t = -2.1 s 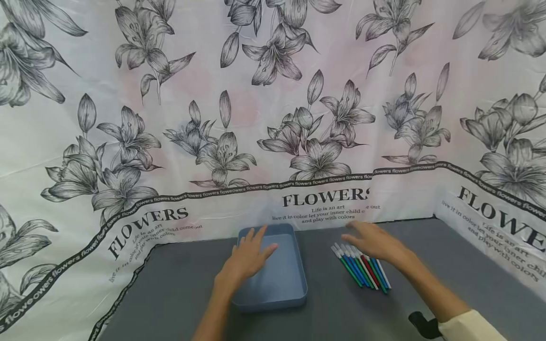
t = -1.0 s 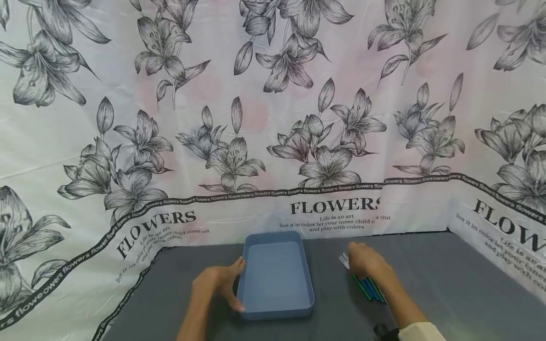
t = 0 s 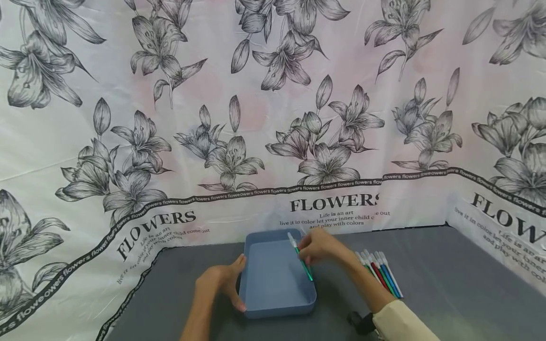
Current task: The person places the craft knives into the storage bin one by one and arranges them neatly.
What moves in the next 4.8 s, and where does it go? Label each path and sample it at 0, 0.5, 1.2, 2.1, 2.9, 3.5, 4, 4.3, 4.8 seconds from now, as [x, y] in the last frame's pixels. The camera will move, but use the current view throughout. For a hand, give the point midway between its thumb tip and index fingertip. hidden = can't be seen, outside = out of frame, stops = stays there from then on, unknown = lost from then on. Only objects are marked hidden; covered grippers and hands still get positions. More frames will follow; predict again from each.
green craft knife: [300, 257] [259, 283] [248, 289] stops
blue craft knife: [359, 273] [359, 273] [359, 273] [359, 273] [359, 273] [353, 272] [317, 266] [296, 262] [267, 280]
right hand: [303, 254] [263, 275] [253, 285] [292, 253] [356, 260] [353, 262] unknown

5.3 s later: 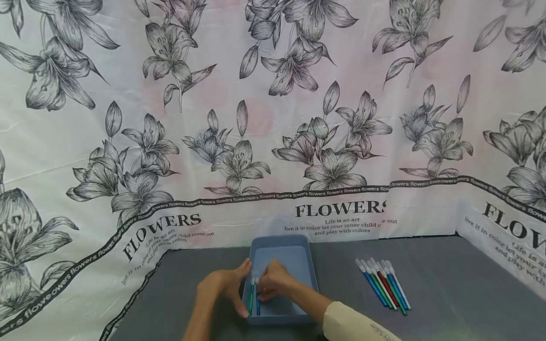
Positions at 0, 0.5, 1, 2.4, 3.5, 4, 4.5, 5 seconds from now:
blue craft knife: [371, 282] [371, 282] [371, 282] [371, 282] [367, 285] [350, 274] [307, 269] [276, 276]
right hand: [265, 285] [264, 288] [274, 272] [373, 271] [366, 279] [349, 267] [307, 263] [279, 271]

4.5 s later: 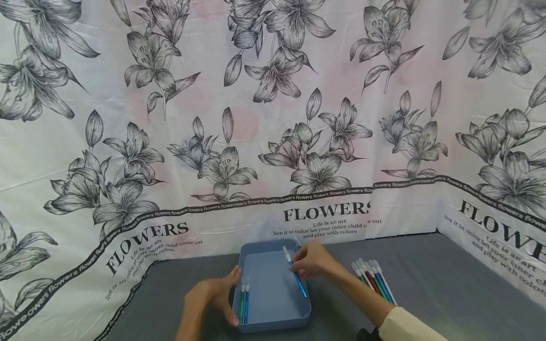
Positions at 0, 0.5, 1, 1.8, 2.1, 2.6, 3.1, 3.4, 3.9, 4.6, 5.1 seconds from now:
blue craft knife: [295, 272] [265, 281] [257, 299] [249, 303] stops
green craft knife: [363, 281] [363, 281] [363, 281] [363, 281] [363, 281] [363, 281] [363, 281] [363, 281] [362, 287] [343, 275] [281, 276]
right hand: [296, 266] [268, 275] [261, 288] [256, 292] [258, 287] [289, 260] [351, 263] [368, 274] [365, 277] [345, 270] [284, 270]

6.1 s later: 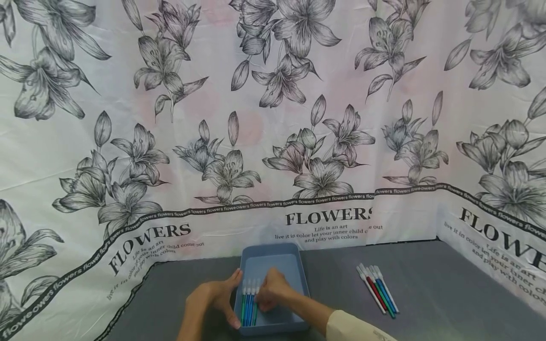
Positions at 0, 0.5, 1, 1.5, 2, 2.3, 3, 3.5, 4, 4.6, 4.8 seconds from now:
silver craft knife: [371, 289] [371, 289] [371, 289] [371, 289] [371, 289] [371, 289] [368, 288] [327, 278] [280, 288] [266, 302] [261, 305]
right hand: [263, 294] [265, 294] [293, 269] [343, 264] [370, 277] [372, 282] [370, 280] [328, 272] [282, 284] [271, 294] [268, 295]

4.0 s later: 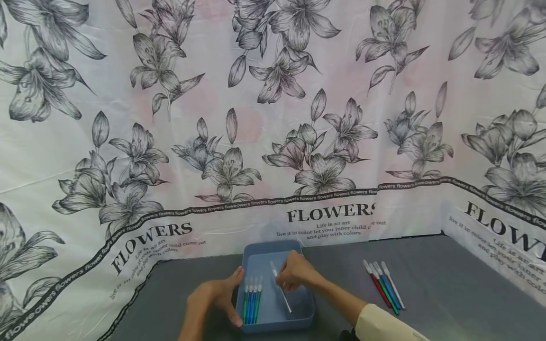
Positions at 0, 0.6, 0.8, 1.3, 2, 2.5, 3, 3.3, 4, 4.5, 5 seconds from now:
silver craft knife: [281, 287] [267, 301] [263, 303] stops
red craft knife: [378, 285] [378, 285] [378, 285] [378, 285] [378, 285] [378, 285] [378, 285] [379, 286] [372, 289] [355, 278] [326, 274]
right hand: [284, 282] [272, 292] [270, 293] [271, 297] [300, 267] [352, 257] [375, 270] [379, 277] [371, 280] [355, 271] [325, 267]

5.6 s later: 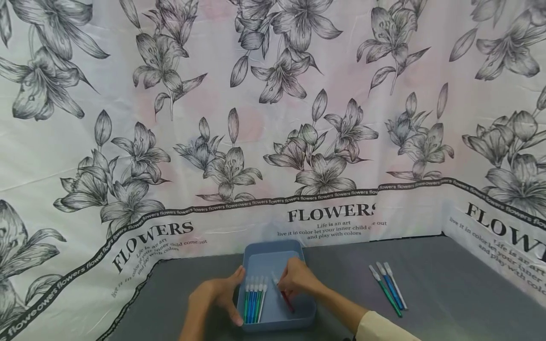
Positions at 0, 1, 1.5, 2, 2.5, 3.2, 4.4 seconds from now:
red craft knife: [283, 293] [266, 304] stops
green craft knife: [386, 291] [386, 291] [386, 291] [386, 291] [386, 291] [384, 294] [336, 275]
right hand: [284, 287] [275, 301] [282, 291] [320, 263] [369, 271] [385, 285] [336, 269]

